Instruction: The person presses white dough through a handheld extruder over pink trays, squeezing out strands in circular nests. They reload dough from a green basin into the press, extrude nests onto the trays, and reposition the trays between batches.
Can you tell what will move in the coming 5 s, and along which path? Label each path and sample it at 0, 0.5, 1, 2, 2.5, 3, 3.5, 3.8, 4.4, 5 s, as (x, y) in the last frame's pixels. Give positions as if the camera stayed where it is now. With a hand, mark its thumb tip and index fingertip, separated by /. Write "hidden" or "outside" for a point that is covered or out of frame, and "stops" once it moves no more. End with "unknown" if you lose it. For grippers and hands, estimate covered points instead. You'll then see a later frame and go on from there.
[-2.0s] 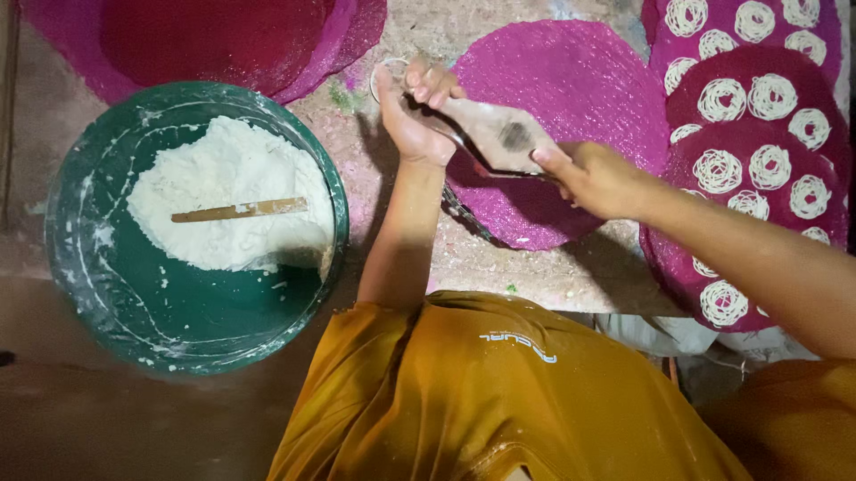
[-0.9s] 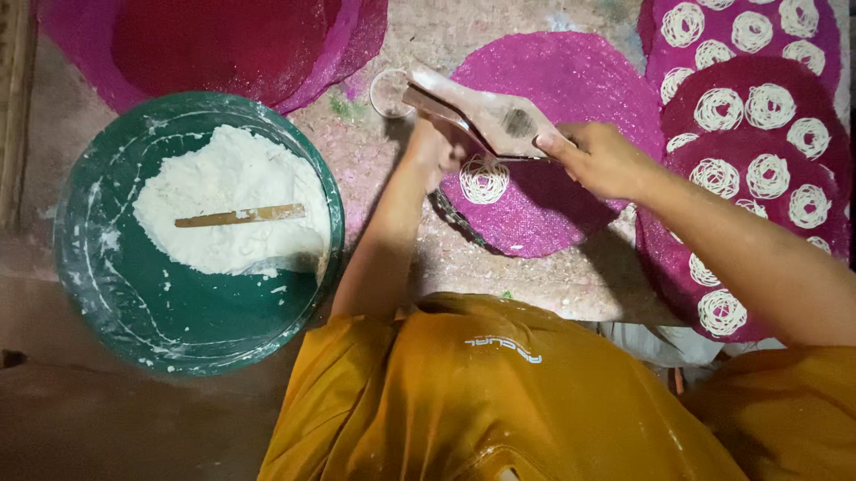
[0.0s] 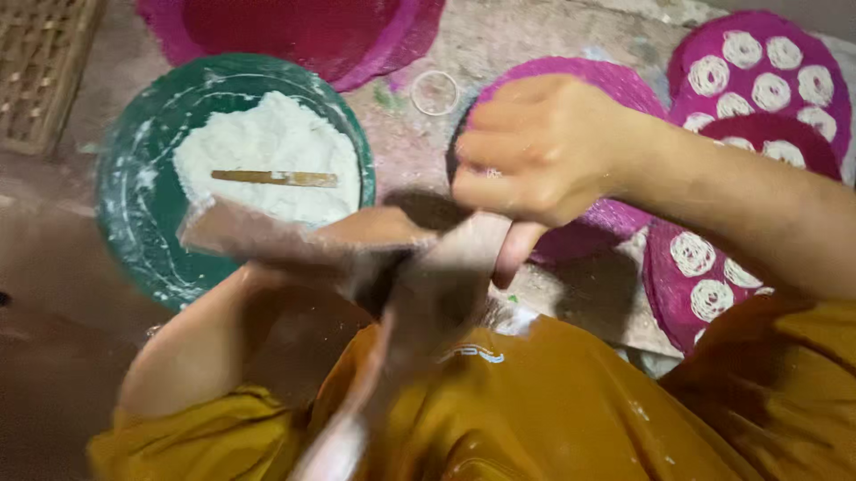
wooden dough press: (408, 281) (235, 268) (226, 190) (203, 200) (226, 202) (190, 224) (192, 236) (191, 240) (197, 238) (208, 229)
flat wooden spatula: (274, 178) (274, 178) (274, 178) (274, 178) (287, 172) (297, 168) (403, 173) (387, 225) (400, 216) (332, 208)
left hand: (463, 255)/(460, 259) (230, 285)/(238, 275) (259, 219)/(259, 214) (241, 193)/(196, 173) (274, 201)/(172, 172) (228, 216)/(163, 207) (223, 224)/(178, 213) (221, 226)/(184, 217) (232, 224)/(168, 213) (238, 222)/(180, 205)
right hand: (489, 276)/(493, 182) (400, 261)/(402, 229) (259, 154)/(205, 119) (226, 148)/(195, 133) (256, 180)/(202, 176) (320, 179)/(311, 160) (417, 157)/(429, 156) (399, 216)/(406, 218) (417, 213)/(426, 208) (339, 212)/(328, 212)

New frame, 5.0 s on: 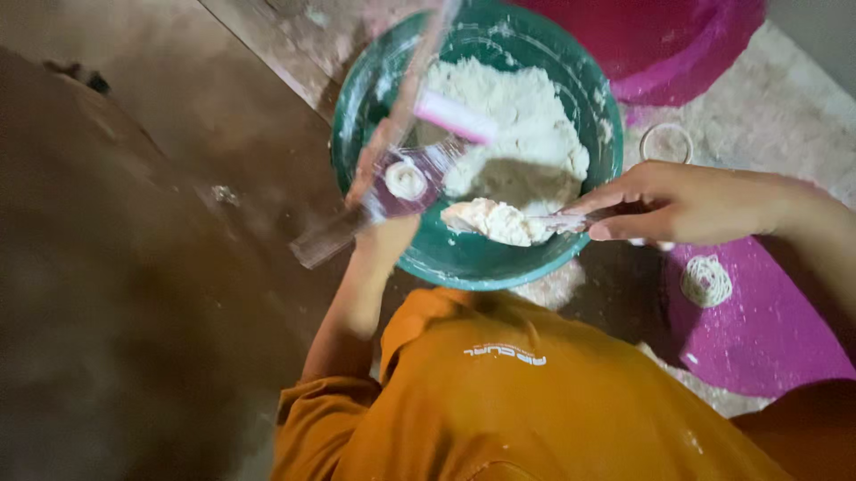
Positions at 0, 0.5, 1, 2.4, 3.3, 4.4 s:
wooden dough press: (407, 166) (452, 178) (458, 158) (456, 140) (398, 124) (655, 285)
flat wooden spatula: (555, 222) (480, 200) (482, 176) hidden (496, 128) (523, 141)
left hand: (432, 172)/(402, 132) (467, 216)/(466, 174) (488, 200)/(478, 146) (481, 170)/(477, 114) (433, 133)/(385, 75) (628, 312)/(634, 270)
right hand: (582, 238)/(546, 222) (529, 211)/(525, 201) (514, 191)/(518, 173) (508, 181)/(510, 166) (532, 158)/(520, 134) (782, 378)/(803, 327)

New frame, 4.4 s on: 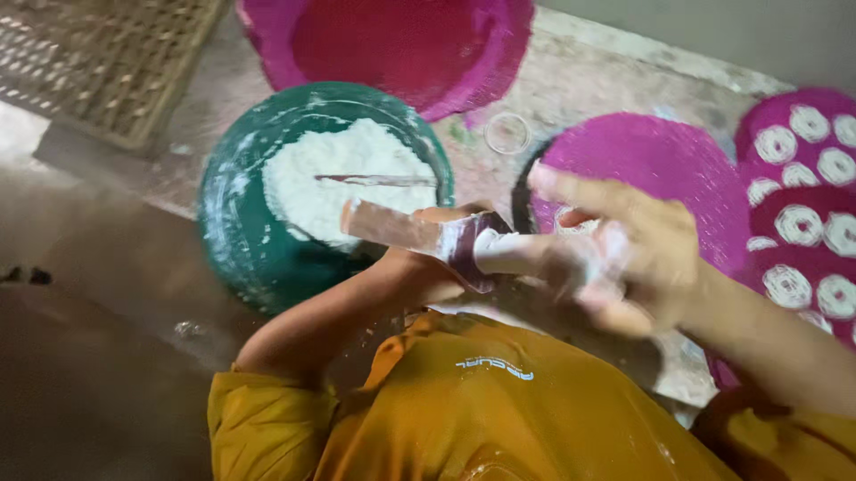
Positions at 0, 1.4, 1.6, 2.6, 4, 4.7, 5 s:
wooden dough press: (492, 251) (604, 170) (626, 163) (618, 148) (631, 126) (636, 128) (647, 120)
left hand: (504, 282)/(497, 244) (526, 88)/(536, 94) (534, 86)/(546, 92) (541, 126)/(573, 158) (556, 45)/(573, 59) (580, 94)/(597, 129) (574, 97)/(580, 116)
right hand: (584, 284)/(571, 237) (643, 201)/(633, 252) (667, 189)/(660, 243) (658, 179)/(645, 212) (666, 151)/(664, 199) (672, 157)/(672, 194) (675, 150)/(672, 178)

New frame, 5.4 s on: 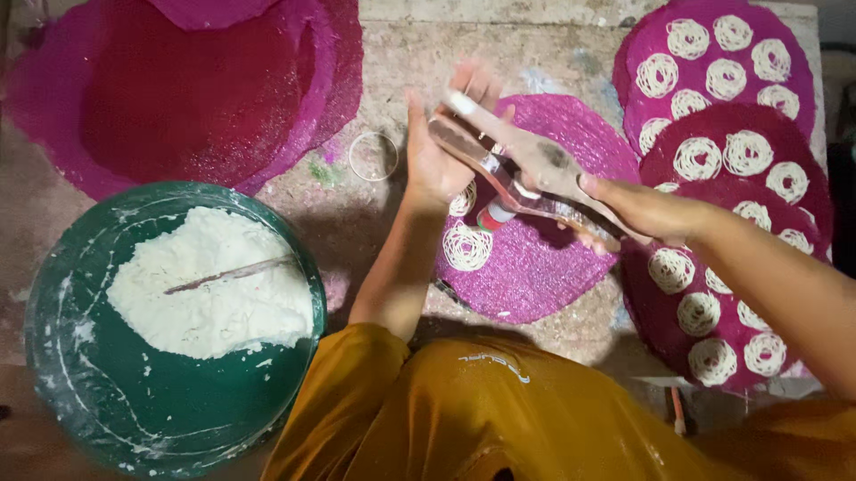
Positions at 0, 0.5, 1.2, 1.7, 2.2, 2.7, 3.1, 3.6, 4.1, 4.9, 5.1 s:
wooden dough press: (535, 174) (531, 170) (537, 144) (567, 127) (559, 105) (558, 93) (565, 87) (568, 72) (548, 69) (273, 397) (256, 331)
left hand: (412, 107)/(464, 86) (427, 102)/(448, 122) (437, 90)/(478, 89) (492, 142)/(485, 118) (447, 10)/(483, 38) (459, 27)/(483, 48) (468, 20)/(490, 42) (505, 54)/(517, 93) (512, 85)/(528, 64) (261, 398)/(259, 380) (211, 404)/(234, 385)
right hand: (588, 176)/(577, 226) (573, 184)/(590, 218) (579, 169)/(598, 203) (599, 163)/(607, 186) (604, 122)/(610, 169) (600, 111)/(609, 130) (606, 107)/(618, 130) (612, 98)/(620, 128) (592, 132)/(598, 126) (389, 413)/(406, 365) (323, 288)/(283, 288)

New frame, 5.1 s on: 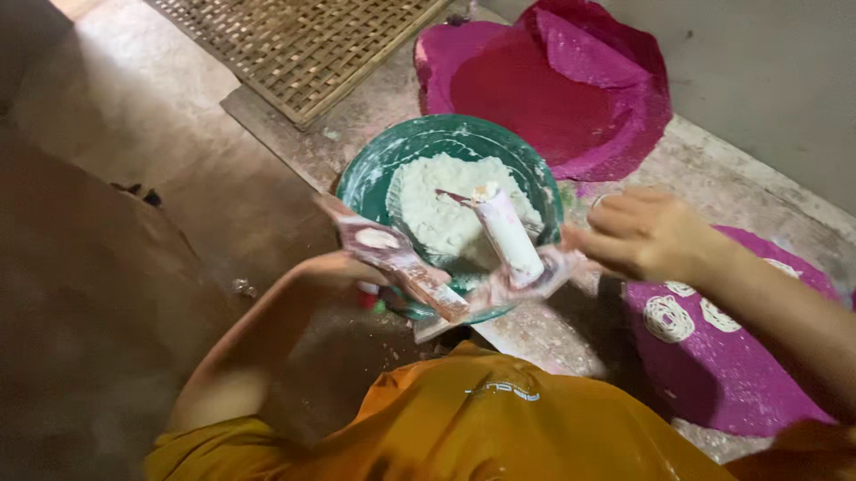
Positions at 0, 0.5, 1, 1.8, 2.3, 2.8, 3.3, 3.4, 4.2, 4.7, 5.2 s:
wooden dough press: (448, 261) (397, 233) (381, 242) (398, 226) (452, 242) (413, 199) (421, 193) (415, 191) (434, 221) (429, 221) (411, 202)
flat wooden spatula: (465, 199) (486, 206) (441, 248) (525, 263) (471, 238) (459, 226) (473, 227) (478, 234) (479, 220) (477, 223) (475, 205)
left hand: (383, 282)/(399, 284) (410, 253)/(394, 225) (403, 251)/(383, 229) (418, 236)/(391, 207) (474, 258)/(473, 236) (440, 211)/(424, 183) (443, 202)/(427, 165) (433, 204)/(417, 161) (455, 245)/(450, 205) (444, 235)/(447, 201) (435, 210)/(429, 184)
right hand: (582, 254)/(566, 231) (511, 226)/(509, 214) (471, 268)/(458, 262) (555, 269)/(527, 262) (503, 257)/(496, 244) (482, 253)/(467, 216) (493, 249)/(477, 212) (509, 253)/(487, 225) (548, 208)/(526, 201) (541, 231)/(526, 221) (533, 224)/(521, 209)

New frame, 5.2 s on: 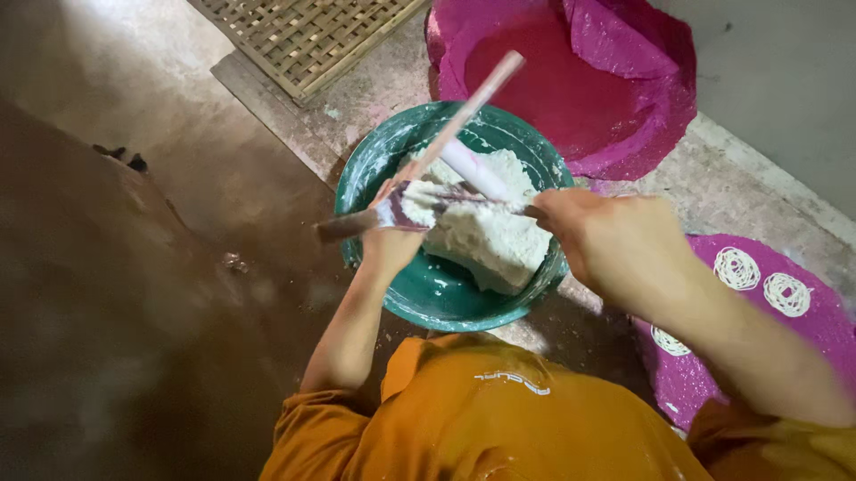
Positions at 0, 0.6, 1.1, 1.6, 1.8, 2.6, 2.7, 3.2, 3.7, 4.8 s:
wooden dough press: (417, 194) (431, 174) (442, 169) (602, 335) (646, 366) outside outside (726, 387) (720, 366) (727, 342)
flat wooden spatula: (488, 203) (491, 207) (499, 172) (514, 193) stops
round pink mesh tray: (742, 341) (742, 341) (742, 341) (742, 341) (742, 341) (683, 321) (680, 319) (750, 344) stops
left hand: (442, 204)/(438, 174) (449, 193)/(434, 156) (442, 215)/(449, 198) (586, 356)/(586, 329) (631, 400)/(660, 365) (576, 292)/(583, 254) (585, 272)/(595, 240) (700, 252)/(739, 262) (668, 244)/(681, 257) (629, 285)/(628, 293)
right hand: (551, 230)/(539, 213) (511, 227)/(499, 199) (521, 198)/(544, 133) (684, 394)/(708, 374) (660, 414)/(706, 380) outside/(827, 480) outside/(804, 465) (767, 439)/(703, 443) (755, 412)/(720, 462) (751, 394)/(719, 412)

